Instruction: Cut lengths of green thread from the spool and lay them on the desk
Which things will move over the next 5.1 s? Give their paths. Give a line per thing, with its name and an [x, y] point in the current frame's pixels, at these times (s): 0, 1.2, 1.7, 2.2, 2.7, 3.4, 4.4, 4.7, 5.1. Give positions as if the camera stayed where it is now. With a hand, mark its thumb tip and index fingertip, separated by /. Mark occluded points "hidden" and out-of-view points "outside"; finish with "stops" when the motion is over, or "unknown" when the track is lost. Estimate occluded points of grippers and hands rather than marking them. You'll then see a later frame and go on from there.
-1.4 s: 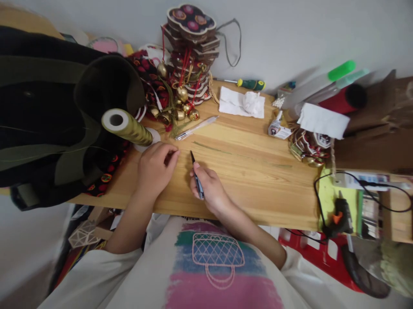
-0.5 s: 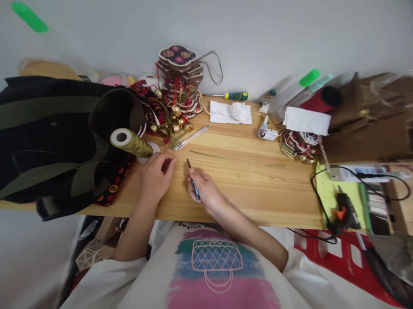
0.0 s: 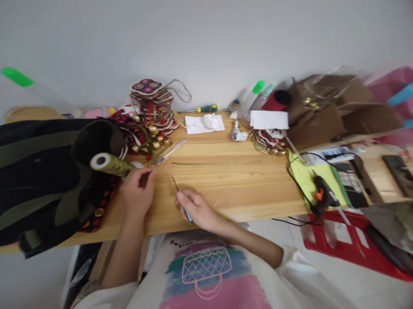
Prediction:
blue-handled thread snips: [183, 200] [225, 196] [244, 190] [225, 196] [244, 189] [289, 176] [276, 168] stops
left hand: [152, 172]/[152, 174] [194, 211]/[195, 216] [195, 209]/[195, 214] [198, 212]/[199, 216] [196, 209]/[197, 211] [182, 193]/[181, 196] [166, 177]/[164, 180] stops
right hand: [177, 192]/[181, 209] [220, 202]/[212, 205] [230, 197]/[230, 201] [218, 203]/[213, 206] [234, 196]/[234, 200] [276, 175]/[280, 180] [267, 171]/[268, 174] stops

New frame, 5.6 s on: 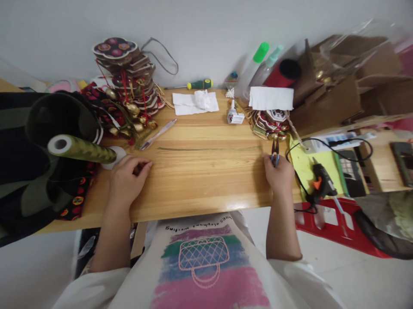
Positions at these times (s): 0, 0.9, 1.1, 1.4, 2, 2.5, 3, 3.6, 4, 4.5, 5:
blue-handled thread snips: [275, 154] [276, 155] [281, 152] [209, 177] [170, 180] [165, 178] stops
right hand: [266, 158]/[266, 163] [269, 156]/[269, 163] [278, 154]/[263, 160] [210, 171]/[203, 181] [163, 171]/[165, 185] [157, 167]/[160, 181] [158, 168]/[160, 182] stops

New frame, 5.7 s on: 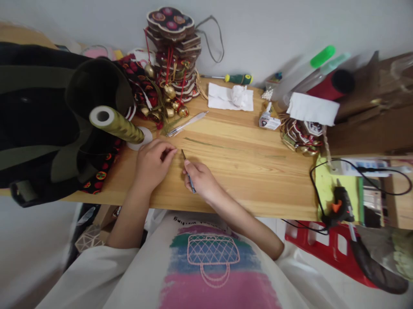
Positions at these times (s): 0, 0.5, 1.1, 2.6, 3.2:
blue-handled thread snips: [188, 171] [184, 171] [237, 182] [314, 180] [328, 180]
spool of green thread: [120, 126] [120, 126] [120, 126] [143, 150] [145, 154]
left hand: [175, 150]/[173, 152] [169, 145]/[168, 150] [199, 179]/[202, 180] [165, 171]/[166, 165] [166, 171]/[165, 151]
right hand: [183, 161]/[184, 174] [179, 162]/[181, 178] [227, 188]/[221, 189] [298, 179]/[297, 182] [312, 180]/[315, 184]

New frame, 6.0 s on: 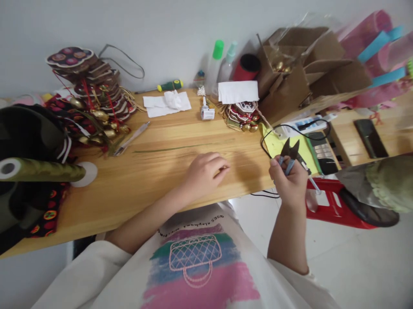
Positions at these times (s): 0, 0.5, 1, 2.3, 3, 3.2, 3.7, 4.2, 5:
blue-handled thread snips: [287, 160] [258, 151] [248, 148] [249, 145] [256, 144] [256, 147] [185, 168] [148, 184] [143, 184]
left hand: [225, 167]/[227, 171] [131, 175]/[131, 177] [121, 172]/[124, 175] [125, 170]/[126, 172] stops
right hand: [271, 160]/[271, 164] [247, 154]/[252, 158] [239, 151]/[243, 154] [242, 147]/[243, 153] [245, 145]/[245, 150] [259, 138]/[249, 146] [186, 160]/[182, 172] [141, 176]/[141, 189] [137, 175]/[137, 186]

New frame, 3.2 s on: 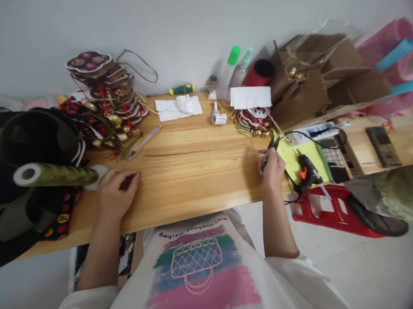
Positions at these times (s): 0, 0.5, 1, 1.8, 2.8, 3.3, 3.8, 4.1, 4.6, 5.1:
blue-handled thread snips: [268, 154] [199, 174] [160, 189] [155, 189] [155, 188] [154, 188] [153, 195] [150, 201] stops
left hand: [136, 174]/[141, 177] [137, 175]/[137, 176] [136, 175]/[138, 176] [136, 175]/[139, 176] [136, 174]/[139, 176] [136, 175]/[139, 176] [134, 178]/[137, 170] [136, 182]/[145, 175] [135, 182]/[139, 186] [134, 184]/[140, 186]
right hand: [273, 146]/[260, 153] [201, 167]/[194, 178] [153, 180]/[153, 194] [149, 180]/[149, 191] [148, 180]/[150, 191] [149, 181]/[150, 191] [147, 188]/[152, 203] [143, 196]/[153, 212] [142, 194]/[147, 211] [145, 192]/[147, 211]

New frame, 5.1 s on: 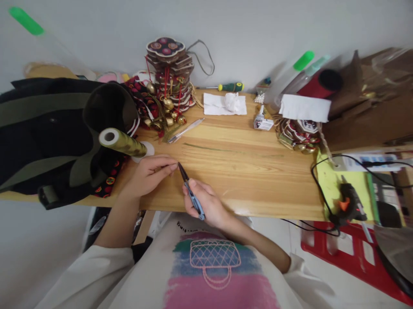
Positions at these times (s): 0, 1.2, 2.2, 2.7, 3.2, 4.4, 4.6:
blue-handled thread snips: [190, 190] [193, 156] [195, 156] [221, 154] [189, 165] [300, 168] [299, 168]
left hand: [178, 167]/[179, 171] [180, 167]/[176, 172] [180, 167]/[179, 170] [182, 173]/[179, 174] [188, 175]/[187, 175] [181, 163]/[179, 168] [178, 161]/[176, 166]
right hand: [190, 178]/[184, 195] [176, 164]/[181, 162] [179, 163]/[187, 167] [209, 158]/[216, 165] [183, 172]/[186, 177] [286, 169]/[289, 174] [285, 169]/[288, 174]

